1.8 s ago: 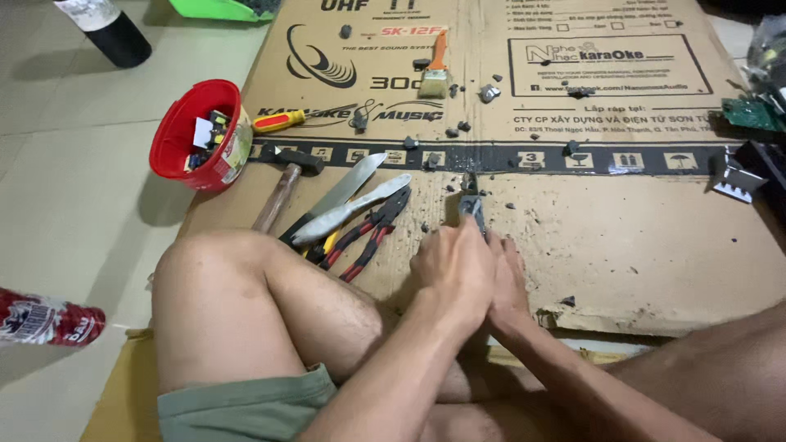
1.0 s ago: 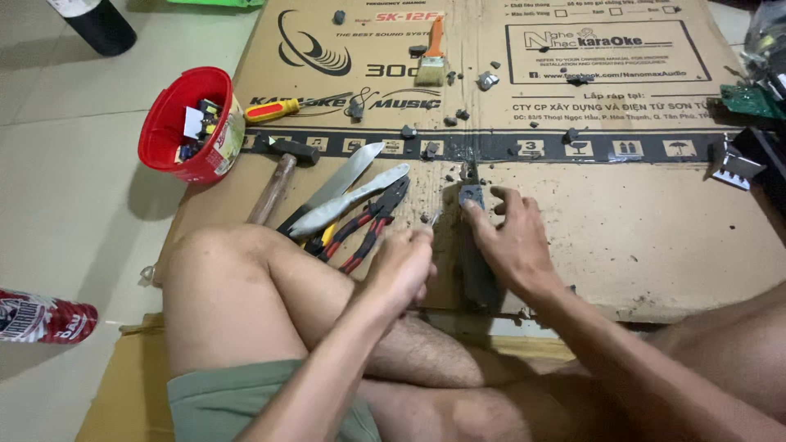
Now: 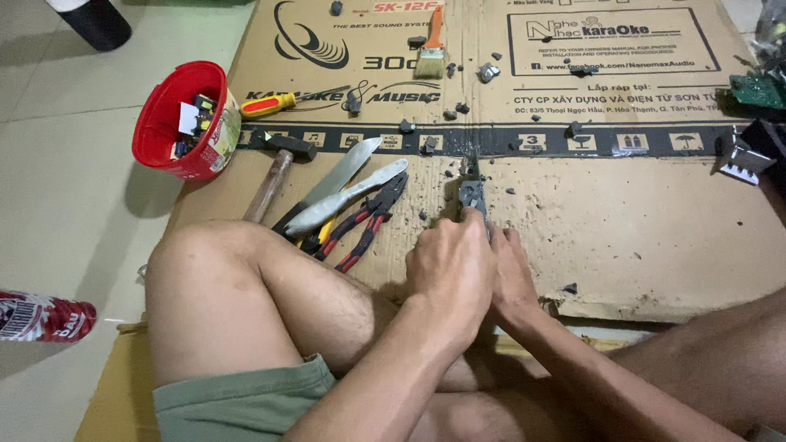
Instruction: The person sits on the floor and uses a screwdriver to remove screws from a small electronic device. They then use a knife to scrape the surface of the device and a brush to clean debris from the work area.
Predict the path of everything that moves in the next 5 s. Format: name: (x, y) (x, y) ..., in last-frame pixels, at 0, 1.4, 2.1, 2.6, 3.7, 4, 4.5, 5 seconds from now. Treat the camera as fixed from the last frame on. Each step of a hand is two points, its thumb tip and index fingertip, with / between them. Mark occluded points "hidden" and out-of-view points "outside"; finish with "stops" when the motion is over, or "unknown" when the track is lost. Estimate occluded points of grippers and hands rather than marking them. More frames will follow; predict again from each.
gray electronic module with green circuit board: (473, 200) (474, 213) (476, 200) hidden (470, 216) (467, 214) (466, 210) (462, 222)
left hand: (471, 240)/(466, 230) (452, 247)/(462, 217) (462, 236)/(470, 214) (473, 220)/(477, 221) (446, 226)/(453, 218) (448, 226)/(451, 211) (481, 232)/(454, 218) (444, 211)/(448, 207)
right hand: (467, 254)/(477, 229) (456, 255)/(479, 229) (460, 251)/(482, 229) (454, 263)/(470, 243) (449, 259)/(480, 228) (461, 265)/(479, 229) (465, 249)/(481, 234) (445, 263)/(473, 233)

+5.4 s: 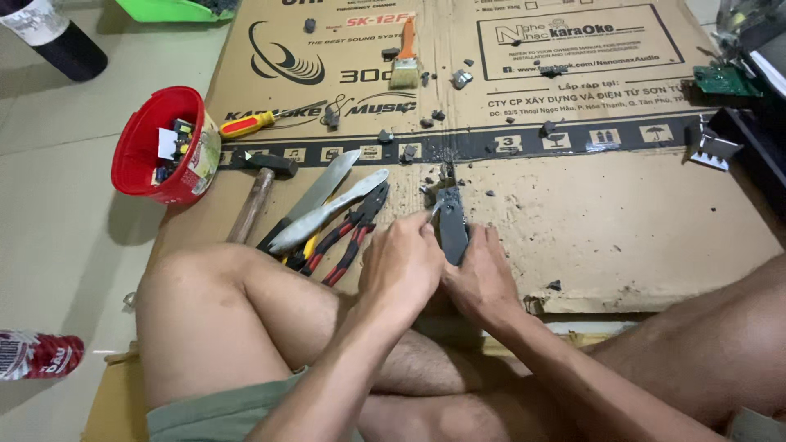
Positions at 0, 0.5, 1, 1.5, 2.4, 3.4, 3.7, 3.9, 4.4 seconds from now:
gray electronic module with green circuit board: (451, 222) (451, 222) (451, 219) (444, 200) (445, 189) (457, 212) (467, 208) (487, 196) (466, 191)
small amber-handled screwdriver: (432, 215) (435, 209) hidden hidden hidden (428, 215) (440, 212) (429, 210) (426, 261)
left hand: (426, 227)/(438, 228) (424, 219)/(439, 218) (432, 223)/(431, 226) (421, 222)/(429, 216) (442, 225)/(431, 229) (423, 219)/(429, 215) (435, 220)/(444, 222) (423, 229)/(432, 225) (404, 251)/(406, 245)
right hand: (429, 252)/(463, 232) (431, 244)/(465, 232) (435, 256)/(465, 236) (440, 251)/(459, 232) (439, 245)/(452, 229) (437, 250)/(469, 220) (449, 256)/(468, 223) (486, 240)/(502, 214) (466, 200)/(486, 201)

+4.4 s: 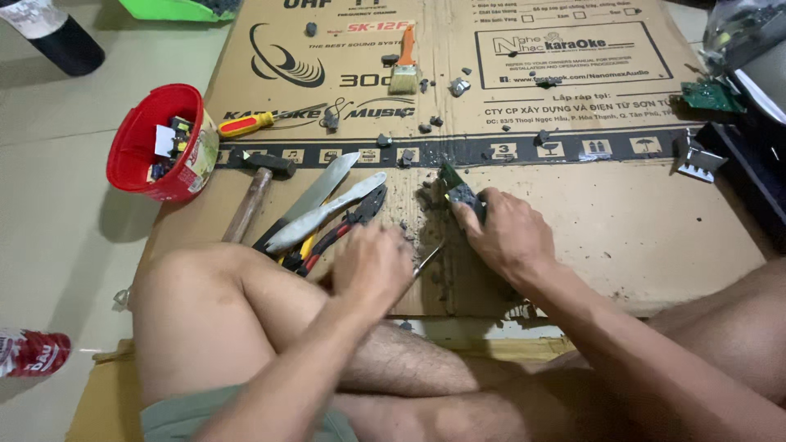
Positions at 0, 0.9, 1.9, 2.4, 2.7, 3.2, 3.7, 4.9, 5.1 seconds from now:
gray electronic module with green circuit board: (462, 196) (475, 214) (474, 213) (477, 213) (476, 214) (477, 210) (480, 220) stops
small amber-handled screwdriver: (422, 264) (426, 297) stops
all-metal silver knife: (325, 211) (436, 207) (466, 209) (420, 203) (389, 289) stops
black-handled kitchen knife: (311, 196) (311, 196) (311, 196) (311, 196) (323, 188) (380, 198) (456, 211) (464, 200) (456, 205)
left hand: (401, 254)/(402, 249) (432, 236)/(414, 243) (456, 222)/(437, 245) (406, 232)/(394, 236) (327, 207)/(288, 195) (387, 205)/(391, 197) (447, 215)/(421, 232) (452, 207)/(427, 230) (448, 212)/(422, 200)
right hand: (462, 205)/(481, 206) (477, 260)/(504, 251) (484, 260)/(501, 247) (484, 256)/(505, 249) stops

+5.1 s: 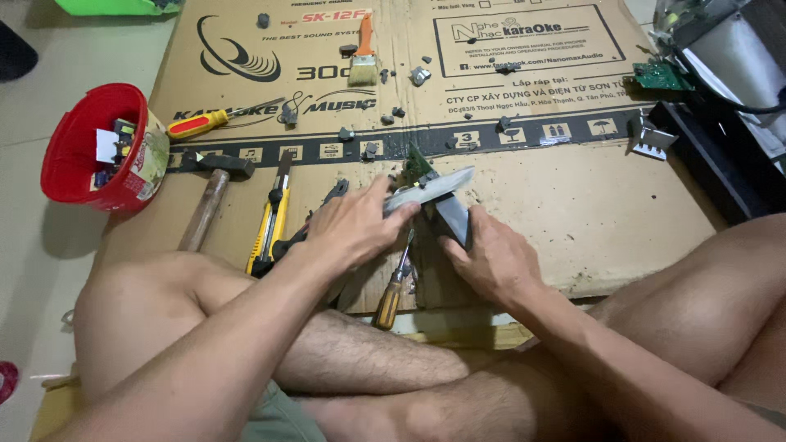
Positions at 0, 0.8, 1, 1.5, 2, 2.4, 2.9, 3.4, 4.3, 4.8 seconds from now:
black-handled kitchen knife: (415, 196) (428, 188) (430, 189) (430, 189) (431, 187) (428, 179) (388, 210) (355, 185) (439, 192) (437, 199)
left hand: (409, 204)/(384, 193) (424, 199)/(423, 173) (426, 199)/(421, 172) (426, 198)/(420, 176) (431, 195)/(420, 176) (419, 189)/(423, 176) (407, 179)/(410, 176) (357, 143)/(378, 165) (433, 204)/(414, 185) (443, 220)/(418, 190)

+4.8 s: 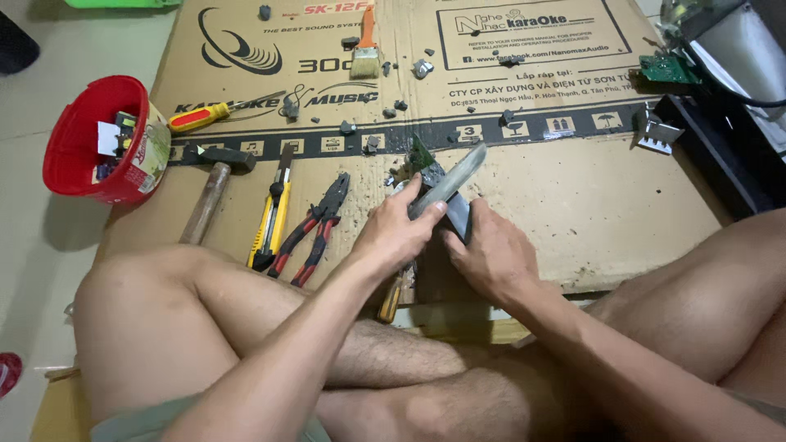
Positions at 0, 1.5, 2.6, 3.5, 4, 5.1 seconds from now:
gray electronic module with green circuit board: (450, 203) (452, 197) (462, 181) (505, 171) (497, 173) (469, 194)
small amber-handled screwdriver: (392, 298) (392, 298) (400, 260) (371, 284) (370, 256) (342, 74)
all-metal silver knife: (353, 281) (353, 281) (353, 281) (402, 299) (399, 263) hidden
black-handled kitchen knife: (438, 193) (305, 181) (315, 155) stops
left hand: (443, 214)/(419, 184) (302, 212)/(280, 189) (405, 287)/(396, 278) (352, 295)/(361, 291) (358, 280)/(357, 278) (317, 100)/(313, 74)
right hand: (451, 237)/(469, 227) (454, 238)/(479, 229) (454, 221)/(478, 224) (490, 201)/(521, 207) (484, 204)/(517, 208) (454, 228)/(486, 230)

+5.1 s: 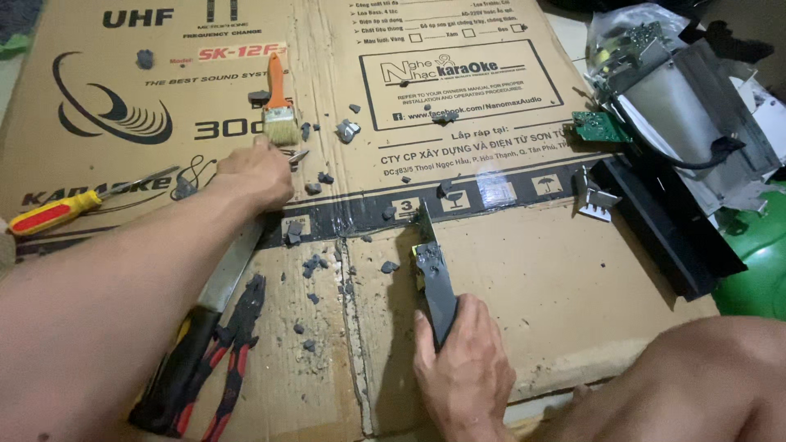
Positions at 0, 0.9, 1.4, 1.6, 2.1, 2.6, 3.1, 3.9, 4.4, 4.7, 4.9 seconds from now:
gray electronic module with green circuit board: (434, 275) (455, 249) (456, 250) (456, 249) (457, 247) (457, 248) (456, 247) (457, 248) (456, 247) (453, 248) (401, 286)
small amber-handled screwdriver: (296, 158) (352, 211) (329, 213) (328, 215) (354, 273) (356, 249) hidden hidden hidden hidden hidden
orange-handled paintbrush: (279, 106) (366, 280) (349, 287) (334, 305) (344, 354) (368, 317) (377, 294) (394, 252) (387, 210) (351, 173) (289, 211)
left hand: (273, 180)/(268, 150) (352, 232)/(336, 228) (323, 237)/(296, 218) (330, 248)/(300, 229) (359, 338)/(353, 326) (368, 305)/(365, 303) (378, 275)/(372, 268) (382, 230)/(373, 223) (392, 187)/(379, 197) (360, 163)/(356, 178) (269, 183)/(256, 202)
right hand: (420, 315)/(454, 312) (444, 277)/(469, 282) (447, 283)/(475, 282) (447, 282)/(477, 278) (445, 283)/(476, 280) (447, 283)/(477, 280) (446, 285)/(476, 278) (447, 284)/(476, 279) (450, 292)/(477, 279) (448, 297)/(471, 285) (420, 336)/(436, 305)

